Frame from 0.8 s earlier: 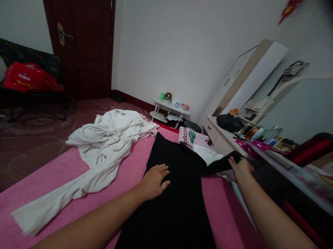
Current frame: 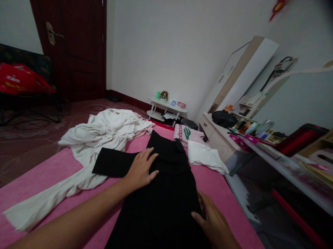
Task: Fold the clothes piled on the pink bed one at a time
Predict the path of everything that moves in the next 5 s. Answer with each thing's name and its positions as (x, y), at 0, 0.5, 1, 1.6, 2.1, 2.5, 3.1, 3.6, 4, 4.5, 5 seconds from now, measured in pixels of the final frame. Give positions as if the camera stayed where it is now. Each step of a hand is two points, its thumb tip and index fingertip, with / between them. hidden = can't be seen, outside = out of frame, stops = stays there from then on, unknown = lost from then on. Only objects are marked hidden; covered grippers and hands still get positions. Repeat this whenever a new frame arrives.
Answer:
black long-sleeved top: (164, 187) (164, 188) (155, 183) (159, 177) (158, 176) (155, 188) (149, 193) (150, 189) (162, 172) (159, 189) (156, 192)
left hand: (156, 169)/(158, 155) (159, 143)/(155, 147) (122, 124)/(121, 125) (159, 167)/(165, 160) (158, 166)/(163, 156) (158, 165)/(159, 157) (150, 171)/(153, 165) (117, 140)/(119, 133) (172, 209)/(171, 198) (162, 176)/(166, 167) (163, 185)/(169, 178)
right hand: (196, 212)/(196, 190) (191, 218)/(191, 191) (169, 217)/(164, 200) (173, 141)/(172, 136) (169, 141)/(168, 136) (164, 152)/(166, 147) (152, 185)/(154, 174) (158, 164)/(163, 153) (176, 157)/(171, 153) (171, 156)/(176, 148) (170, 153)/(167, 148)

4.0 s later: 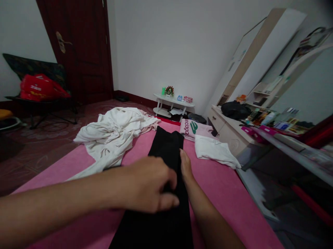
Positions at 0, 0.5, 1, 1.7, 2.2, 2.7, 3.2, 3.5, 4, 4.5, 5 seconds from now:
black long-sleeved top: (166, 166) (166, 183) (163, 185) (158, 191) (161, 188) (179, 159) (168, 160) (167, 164) (168, 160) stops
left hand: (174, 200)/(174, 190) (168, 170)/(172, 161) (169, 179)/(175, 172) (167, 178)/(173, 174) (134, 192)/(155, 192) (162, 154)/(165, 164) (157, 146)/(154, 142) (170, 145)/(172, 137) (161, 149)/(162, 143) (144, 166)/(143, 171) (144, 173)/(149, 168)
right hand: (182, 152)/(177, 148) (177, 151)/(182, 142) (176, 148)/(173, 143) (179, 242)/outside (186, 222)/(169, 206) (191, 158)/(190, 148) (180, 153)/(183, 147) (174, 144)/(175, 136) (180, 153)/(182, 147) (193, 183)/(192, 180) (186, 186)/(182, 182)

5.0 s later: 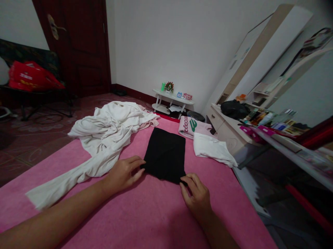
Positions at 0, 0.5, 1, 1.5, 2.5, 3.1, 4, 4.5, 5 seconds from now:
black long-sleeved top: (165, 156) (166, 156) (165, 156) (166, 154) (166, 157) (163, 149) (192, 136) (215, 142) (212, 141)
left hand: (143, 170)/(148, 165) (139, 168)/(145, 168) (143, 170)/(148, 167) (139, 163)/(144, 161) (148, 175)/(156, 173) (166, 173)/(170, 157) (147, 145)/(150, 142) (150, 146)/(153, 144) (150, 147)/(154, 146)
right hand: (185, 184)/(181, 180) (185, 183)/(182, 184) (185, 183)/(182, 184) (194, 181)/(194, 184) (194, 184)/(195, 188) (164, 170)/(166, 155) (203, 138)/(200, 134) (235, 141)/(234, 141) (217, 136)/(223, 132)

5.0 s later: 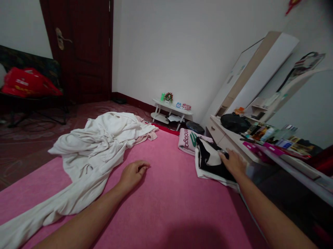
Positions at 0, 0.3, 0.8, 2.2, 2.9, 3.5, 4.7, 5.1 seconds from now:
black long-sleeved top: (216, 160) (222, 164) (229, 173) stops
left hand: (145, 167)/(150, 166) (145, 167)/(150, 167) (144, 170)/(149, 168) (137, 153)/(138, 142) (129, 153)/(121, 141) (129, 161)/(127, 147) (128, 159)/(127, 147) (123, 150)/(123, 150)
right hand: (221, 154)/(227, 149) (206, 160)/(208, 155) (167, 178)/(170, 167) unknown

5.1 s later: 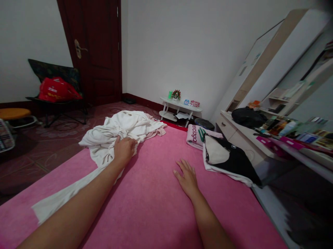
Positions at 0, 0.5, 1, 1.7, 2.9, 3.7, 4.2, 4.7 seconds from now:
white long-sleeved top: (108, 150) (128, 152) (173, 198) (184, 183) (182, 181) (173, 174) (167, 163) (161, 164)
left hand: (137, 143)/(137, 144) (163, 151)/(161, 151) (177, 179)/(179, 170) (162, 160)/(162, 152) (135, 137)/(133, 136) (156, 160)/(160, 158) (133, 133)/(136, 133) (135, 132)/(133, 126)
right hand: (176, 171)/(176, 162) (179, 163)/(176, 158) (191, 161)/(190, 160) (215, 156)/(213, 153) (192, 160)/(194, 154) (174, 177)/(173, 178) (212, 152)/(212, 151) (187, 158)/(192, 148)

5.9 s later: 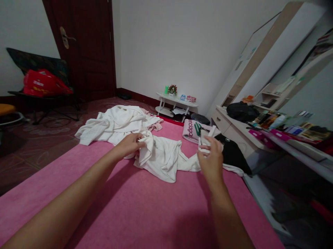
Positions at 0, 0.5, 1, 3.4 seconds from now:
white long-sleeved top: (161, 156) (160, 152) (157, 148) (157, 148)
left hand: (146, 145)/(146, 144) (144, 142)/(144, 140) (138, 125)/(135, 108) (123, 144)/(123, 143)
right hand: (199, 152)/(202, 137) (180, 157)/(177, 160) (197, 145)/(201, 136) (207, 150)/(205, 149)

